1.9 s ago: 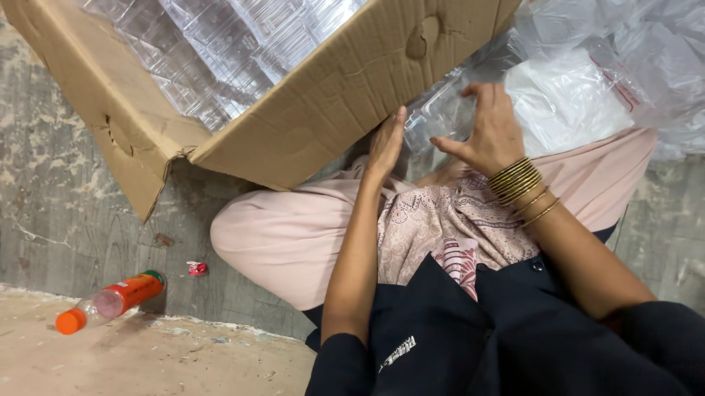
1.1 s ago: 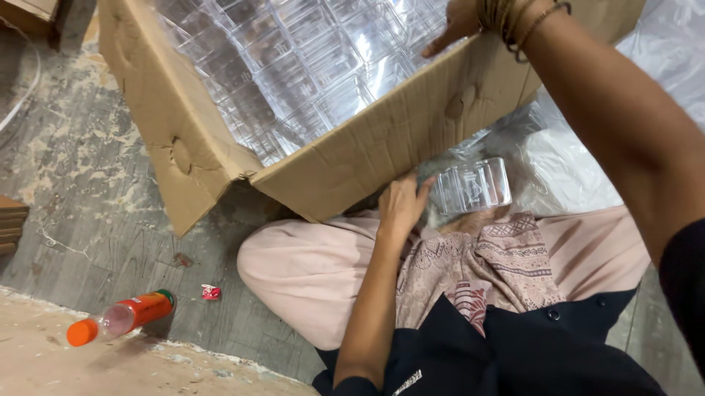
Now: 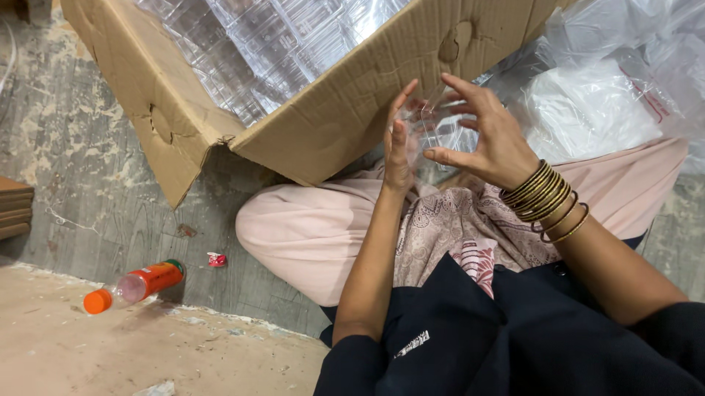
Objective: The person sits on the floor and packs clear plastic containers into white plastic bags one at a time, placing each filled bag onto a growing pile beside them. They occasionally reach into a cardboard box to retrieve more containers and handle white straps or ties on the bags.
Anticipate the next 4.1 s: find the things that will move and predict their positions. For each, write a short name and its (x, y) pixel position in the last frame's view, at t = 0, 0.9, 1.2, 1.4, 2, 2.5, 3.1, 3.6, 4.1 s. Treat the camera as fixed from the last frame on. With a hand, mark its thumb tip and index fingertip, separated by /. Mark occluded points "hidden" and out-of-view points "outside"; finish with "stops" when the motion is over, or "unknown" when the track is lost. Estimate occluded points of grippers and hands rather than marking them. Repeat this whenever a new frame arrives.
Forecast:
clear plastic container: (427, 123) (470, 166) (509, 145) (505, 144) (515, 153) (508, 175) (525, 168) (521, 167) (530, 155)
left hand: (397, 125)/(414, 83) (463, 166)/(442, 121) (481, 152)/(472, 111) (468, 141)/(485, 99) (464, 149)/(479, 111) (467, 164)/(480, 128) (487, 155)/(500, 122) (482, 157)/(492, 123) (489, 153)/(494, 116)
right hand: (426, 159)/(442, 78) (468, 199)/(490, 127) (507, 162)/(514, 118) (508, 145)/(526, 96) (508, 184)/(533, 105) (505, 205)/(519, 134) (521, 195)/(536, 124) (513, 195)/(522, 124) (524, 190)/(531, 115)

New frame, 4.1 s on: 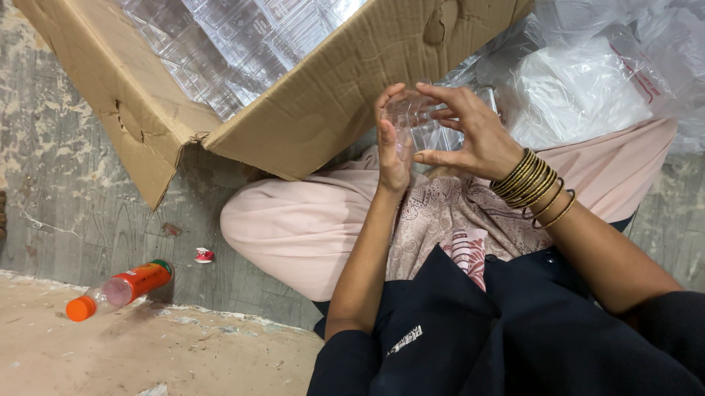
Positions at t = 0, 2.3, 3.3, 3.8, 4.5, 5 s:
clear plastic container: (412, 125) (518, 87) stops
left hand: (384, 125)/(399, 88) (410, 95)/(412, 101) (363, 112)/(372, 60) (359, 113)/(377, 58) (370, 112)/(383, 63) (364, 112)/(383, 62)
right hand: (420, 163)/(420, 85) outside (393, 133)/(405, 44) (397, 139)/(398, 59) stops

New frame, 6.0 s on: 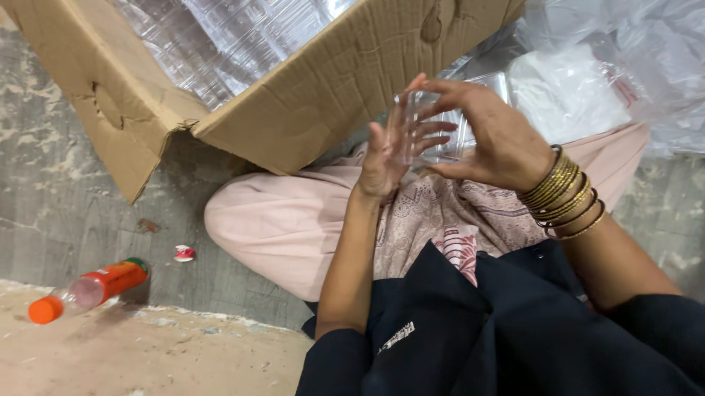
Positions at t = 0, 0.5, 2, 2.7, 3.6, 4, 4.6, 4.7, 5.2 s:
clear plastic container: (427, 128) (385, 123) (466, 98) (483, 113) (483, 113) (483, 113) hidden hidden hidden
clear plastic container: hidden hidden hidden hidden hidden outside (482, 106) (478, 110) (491, 115)
left hand: (380, 133)/(414, 76) (373, 127)/(385, 77) (383, 93)/(393, 83) outside (307, 50)/(313, 5) outside (411, 105)/(403, 62) (398, 114)/(403, 70) (510, 205)/(508, 178)
right hand: (434, 166)/(442, 99) (406, 159)/(411, 77) (478, 89)/(488, 61) (544, 72)/(510, 75) (530, 114)/(506, 113) (569, 109)/(551, 103) (514, 103)/(513, 76) (515, 108)/(511, 78) (604, 108)/(618, 98)

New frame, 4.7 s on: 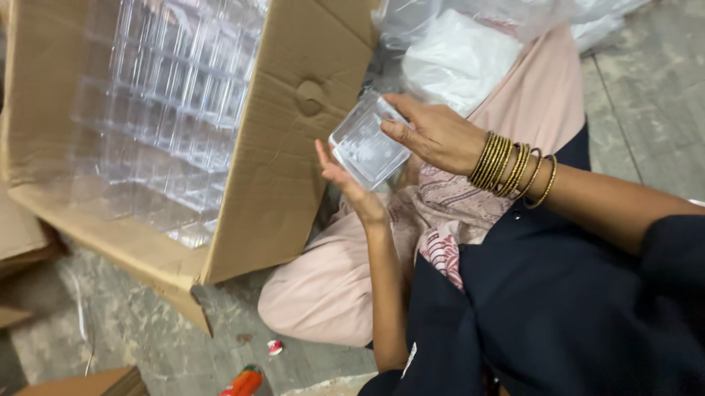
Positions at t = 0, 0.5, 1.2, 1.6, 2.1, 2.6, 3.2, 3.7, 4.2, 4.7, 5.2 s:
packet of white plastic bags: (463, 64) (463, 64) (520, 40) (517, 33) (534, 28) (509, 35) (492, 52) (492, 57) (503, 61) (486, 64) (443, 55)
loose white plastic bag: hidden hidden hidden hidden hidden hidden hidden hidden hidden (504, 46) (601, 13)
left hand: (320, 180)/(316, 139) (420, 203)/(412, 181) (443, 104)/(430, 97) (468, 98)/(430, 80) (494, 52)/(510, 31) (516, 81)/(535, 58) (500, 108)/(518, 85) (504, 116)/(516, 88) (524, 105)/(510, 48) (518, 95)/(491, 69) (486, 103)/(451, 72)
right hand: (391, 122)/(389, 93) (500, 44)/(507, 28) (647, 26)/(634, 34) (601, 42)/(634, 0) (554, 106)/(547, 81) (546, 75)/(525, 65) (546, 30)/(544, 12) (518, 60)/(517, 39) (536, 48)/(543, 39) (534, 55)/(524, 46) outside

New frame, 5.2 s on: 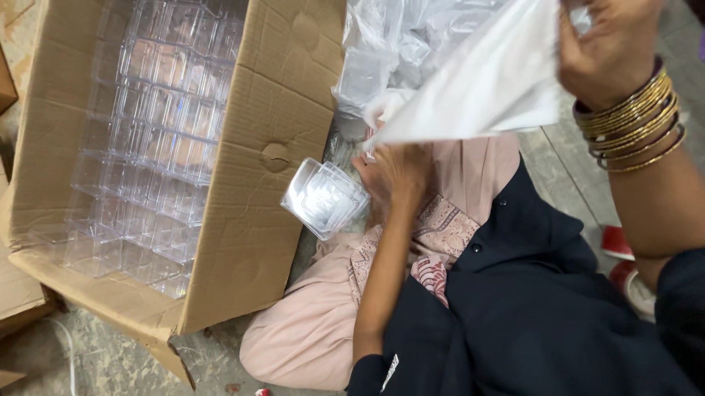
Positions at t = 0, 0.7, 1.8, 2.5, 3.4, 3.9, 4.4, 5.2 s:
packet of white plastic bags: (388, 112) (398, 128) (398, 128) (398, 128) (398, 128) (394, 131) (426, 246) outside
loose white plastic bag: (485, 82) (435, 196) (383, 241) (380, 247) (331, 349) (282, 393) outside (283, 352)
left hand: (433, 149)/(398, 125) (366, 253)/(361, 224) (346, 279)/(345, 268) (353, 287)/(345, 264) (273, 365)/(254, 366) outside outside (204, 384)/(227, 381)
right hand: (550, 2)/(545, 3) (502, 120)/(487, 137) (429, 194)/(438, 207) (431, 214)/(417, 206) (396, 295)/(395, 285) (418, 115)/(397, 122) (404, 215)/(395, 214) (302, 273)/(290, 273)

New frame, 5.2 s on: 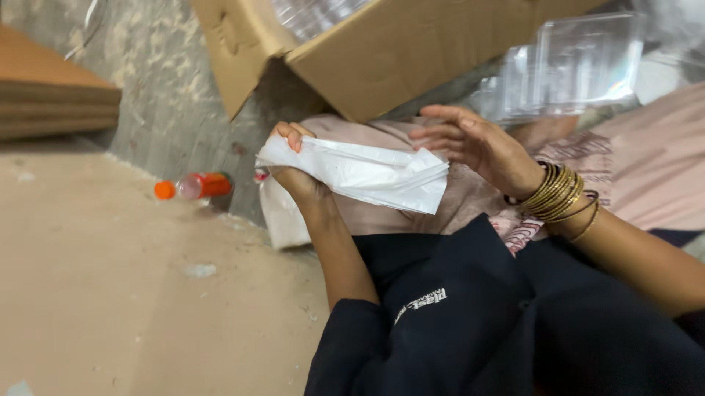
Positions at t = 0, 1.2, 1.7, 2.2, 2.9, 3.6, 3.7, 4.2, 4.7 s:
loose white plastic bag: (358, 173) (407, 200) (435, 169) (436, 180) (427, 130) (419, 118) (441, 138) (465, 152) (482, 153)
left hand: (277, 132)/(293, 148) (367, 159)/(349, 165) (380, 119)/(382, 117) (406, 162)/(394, 92) (409, 115)/(415, 97) (405, 95)/(431, 113) (408, 102)/(434, 113) (455, 104)/(449, 107) (482, 102)/(465, 114)
right hand: (456, 127)/(421, 113) (467, 203)/(462, 192) (487, 164)/(458, 151) (495, 170)/(459, 151) (444, 111)/(451, 109) (440, 134)/(449, 132) (451, 122)/(460, 125) (484, 115)/(496, 111) (514, 115)/(515, 109)

